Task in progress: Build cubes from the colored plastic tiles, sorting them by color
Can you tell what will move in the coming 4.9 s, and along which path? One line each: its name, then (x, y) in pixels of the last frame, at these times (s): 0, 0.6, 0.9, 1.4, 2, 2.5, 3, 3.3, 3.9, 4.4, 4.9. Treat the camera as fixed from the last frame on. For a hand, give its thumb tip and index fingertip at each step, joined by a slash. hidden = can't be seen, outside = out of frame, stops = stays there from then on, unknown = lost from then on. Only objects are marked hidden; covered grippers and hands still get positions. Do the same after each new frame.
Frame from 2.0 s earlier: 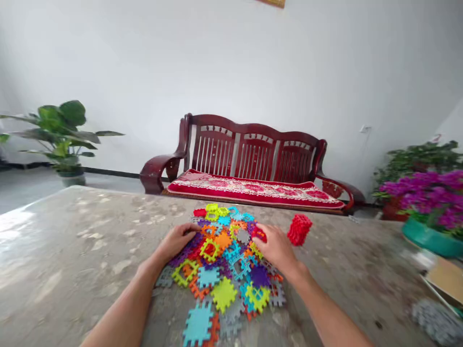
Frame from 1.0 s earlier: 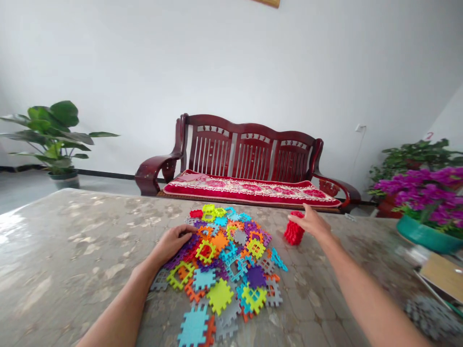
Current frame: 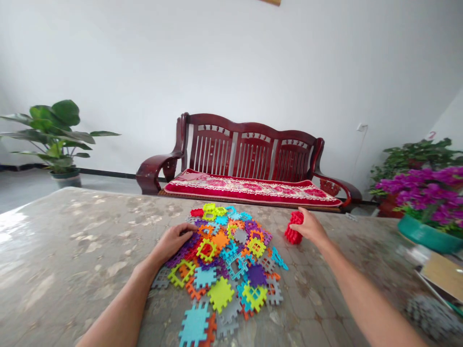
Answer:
solid red plastic tile: (197, 212) (197, 212) (197, 212) (197, 212) (201, 209) (227, 230) (227, 230) (227, 230) (227, 230) (233, 227) (302, 209)
left hand: (194, 233)/(198, 231) (186, 221)/(188, 221) (176, 219)/(179, 216) (200, 216)/(204, 207) (200, 204)/(202, 208) (218, 222)/(222, 213) (180, 235)/(183, 230) (182, 237)/(187, 231) stops
right hand: (292, 224)/(298, 208) (260, 234)/(259, 224) (264, 238)/(262, 232) (267, 238)/(261, 235) (268, 238)/(261, 237) (267, 239)/(261, 237) (266, 241)/(260, 237) (264, 243)/(257, 236) (236, 236)/(227, 218) (236, 235)/(233, 221) (304, 212)/(308, 203)

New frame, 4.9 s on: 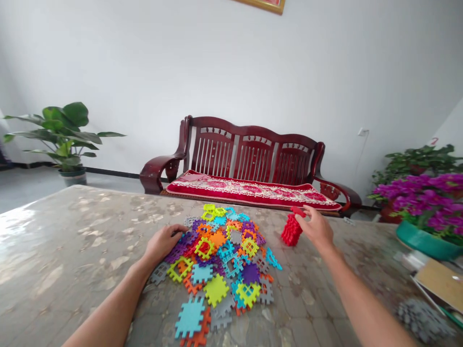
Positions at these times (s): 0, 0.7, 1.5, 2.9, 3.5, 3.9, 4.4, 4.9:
red window tile: hidden hidden (195, 250) (195, 250) (188, 250) (239, 237) (249, 237) (251, 241)
right hand: (299, 214)/(304, 206) (293, 219)/(302, 209) (263, 230)/(261, 222) (200, 249)/(192, 249) (203, 246)/(194, 250) (245, 231)/(240, 230) (256, 241)/(256, 233) (253, 248)/(250, 234)

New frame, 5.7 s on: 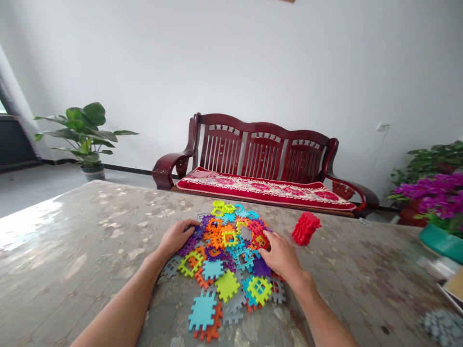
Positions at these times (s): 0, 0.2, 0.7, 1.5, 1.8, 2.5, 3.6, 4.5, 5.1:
red window tile: (261, 240) (261, 240) (267, 229) (310, 215) (310, 216) hidden hidden hidden hidden
right hand: (263, 249)/(263, 231) (264, 250)/(261, 232) (271, 237)/(268, 223) (316, 218)/(319, 206) (325, 230)/(309, 203) (308, 226)/(295, 206) (301, 221)/(324, 204) (329, 213)/(319, 209) (322, 209)/(306, 210)

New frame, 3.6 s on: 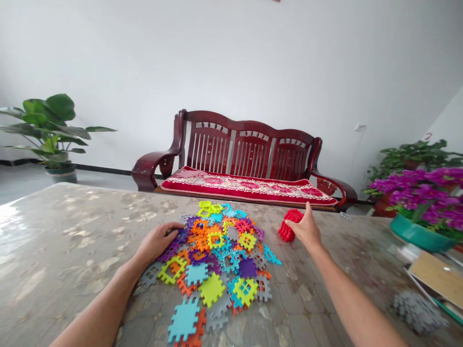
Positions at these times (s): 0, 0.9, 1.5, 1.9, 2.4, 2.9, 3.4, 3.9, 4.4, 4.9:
right hand: (287, 218)/(309, 201) (313, 210)/(304, 206) (307, 206)/(292, 207) (303, 205)/(291, 208) (298, 215)/(305, 209) (282, 226)/(295, 218) (282, 226)/(293, 221) (284, 219)/(305, 213) (285, 217)/(302, 211) (289, 211)/(302, 205)

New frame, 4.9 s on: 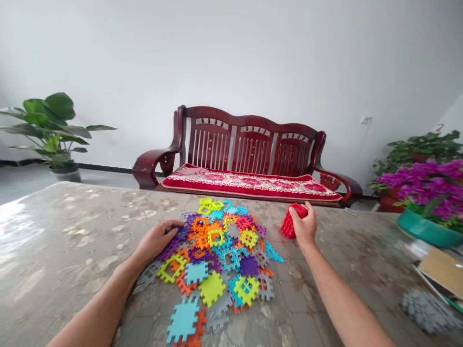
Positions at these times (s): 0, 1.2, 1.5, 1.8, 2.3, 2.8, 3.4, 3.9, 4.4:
red frame tile: hidden (264, 202) (264, 202) (265, 201) (250, 215) stops
red plastic tile: hidden (266, 215) (266, 215) (260, 221) (252, 228) (265, 239) (267, 235) (266, 235) (258, 232)
right hand: (291, 208)/(305, 202) (286, 214)/(284, 211) (270, 209)/(268, 202) (257, 203)/(260, 201) (251, 212)/(248, 216) (264, 244)/(263, 228) (272, 243)/(263, 230) (268, 241)/(263, 225) (261, 239)/(264, 221)

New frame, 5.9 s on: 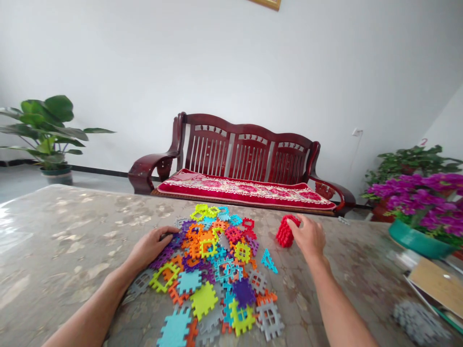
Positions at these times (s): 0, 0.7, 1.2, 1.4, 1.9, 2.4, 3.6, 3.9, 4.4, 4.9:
red frame tile: (248, 223) (248, 223) (248, 223) (248, 223) (248, 223) (254, 227) (253, 231) (258, 228) (256, 229) (254, 232)
solid red plastic tile: (250, 234) (235, 234) (245, 231) (250, 235) (251, 236) (252, 237) (253, 237) (259, 228) (257, 230) (255, 234)
right hand: (291, 220)/(298, 215) (233, 240)/(234, 228) (239, 234)/(240, 222) (257, 230)/(253, 222) (258, 241)/(248, 230) (257, 245)/(253, 234) (253, 244)/(248, 229) (260, 230)/(260, 219) (256, 232)/(260, 219) (256, 238)/(257, 226)

